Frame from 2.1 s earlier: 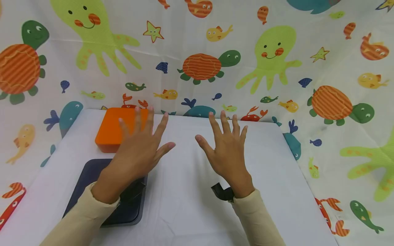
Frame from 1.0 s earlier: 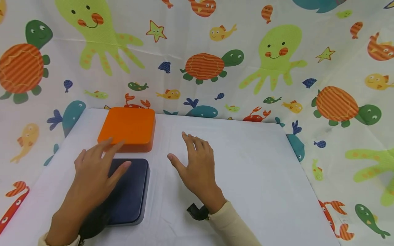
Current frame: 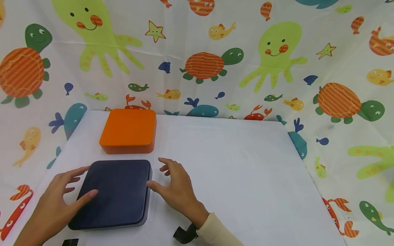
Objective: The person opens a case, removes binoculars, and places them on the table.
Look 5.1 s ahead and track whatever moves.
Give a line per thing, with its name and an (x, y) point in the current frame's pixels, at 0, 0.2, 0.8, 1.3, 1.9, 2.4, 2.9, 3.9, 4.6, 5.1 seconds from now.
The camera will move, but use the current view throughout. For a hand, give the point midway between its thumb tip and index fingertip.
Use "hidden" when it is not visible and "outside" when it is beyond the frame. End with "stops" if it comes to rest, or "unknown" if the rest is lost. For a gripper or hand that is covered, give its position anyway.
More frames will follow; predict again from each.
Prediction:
navy blue square lid: (113, 193) (113, 193) (113, 193) (112, 193) (111, 192) (123, 189) (149, 185) (191, 184) (202, 188) (202, 188)
left hand: (87, 178) (84, 181) (82, 186) (83, 188) (80, 187) (92, 184) (119, 180) (164, 180) (177, 184) (177, 185)
right hand: (147, 171) (144, 174) (140, 181) (141, 183) (141, 182) (155, 179) (177, 178) (216, 181) (225, 185) (224, 186)

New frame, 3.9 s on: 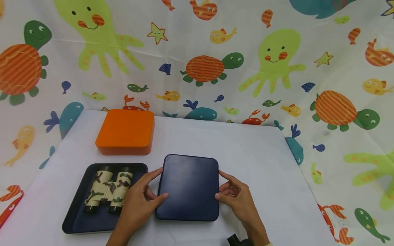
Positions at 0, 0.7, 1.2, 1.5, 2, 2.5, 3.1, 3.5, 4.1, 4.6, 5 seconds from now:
navy blue square lid: (189, 187) (200, 191) stops
left hand: (162, 182) (175, 187) (175, 188) (175, 189) (174, 189) (183, 191) (152, 181) (121, 177) (102, 182) (102, 184) (105, 184)
right hand: (213, 185) (222, 188) (222, 189) (221, 190) (219, 191) (209, 181) (182, 175) (168, 178) (129, 186) (118, 185) (112, 187)

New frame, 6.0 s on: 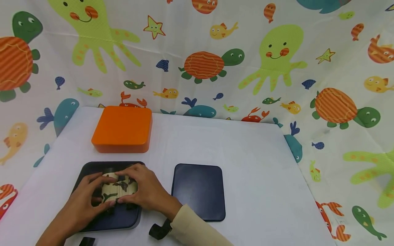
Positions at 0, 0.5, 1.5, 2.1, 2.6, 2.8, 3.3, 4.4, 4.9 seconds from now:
camouflage binoculars: (117, 190) (115, 190) (112, 188) (126, 184) (146, 183) (157, 182) (173, 182) (209, 185) (223, 190)
left hand: (111, 193) (107, 192) (102, 192) (116, 190) (136, 187) (146, 186) (163, 185) (204, 187) (218, 191)
right hand: (111, 188) (114, 189) (112, 188) (126, 185) (146, 184) (156, 184) (173, 183) (213, 187) (227, 192)

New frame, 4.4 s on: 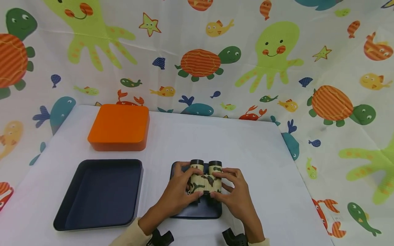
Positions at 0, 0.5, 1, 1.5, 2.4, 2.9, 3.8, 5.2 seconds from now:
camouflage binoculars: (205, 182) (219, 187) (229, 188) (237, 188) (253, 191) stops
left hand: (200, 184) (214, 188) (225, 189) (234, 189) (251, 191) (250, 192) (229, 179) (153, 155)
right hand: (209, 184) (223, 190) (233, 190) (242, 189) (258, 192) (257, 192) (235, 175) (180, 157)

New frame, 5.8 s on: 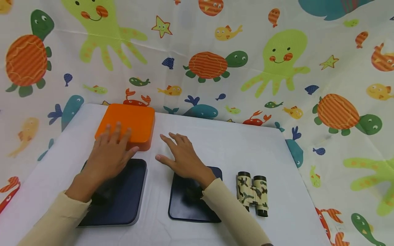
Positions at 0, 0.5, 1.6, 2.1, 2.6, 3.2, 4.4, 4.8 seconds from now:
left hand: (128, 140) (111, 131) (105, 122) (106, 119) (104, 116) (103, 118) (100, 119) (100, 116)
right hand: (154, 147) (145, 137) (143, 125) (144, 124) stops

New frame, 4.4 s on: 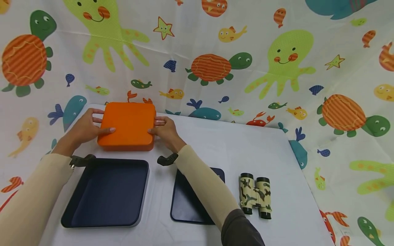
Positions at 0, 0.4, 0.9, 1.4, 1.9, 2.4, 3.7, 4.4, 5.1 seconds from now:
orange square lid: (127, 124) (127, 122) (142, 124) (158, 126) (174, 128) (184, 131) (191, 136) stops
left hand: (102, 119) (102, 117) (116, 120) (134, 122) (152, 124) (163, 126) (171, 132) (173, 134) (164, 126)
right hand: (147, 124) (149, 125) (163, 126) (178, 129) (192, 132) (200, 135) (207, 140) (205, 138) (188, 128)

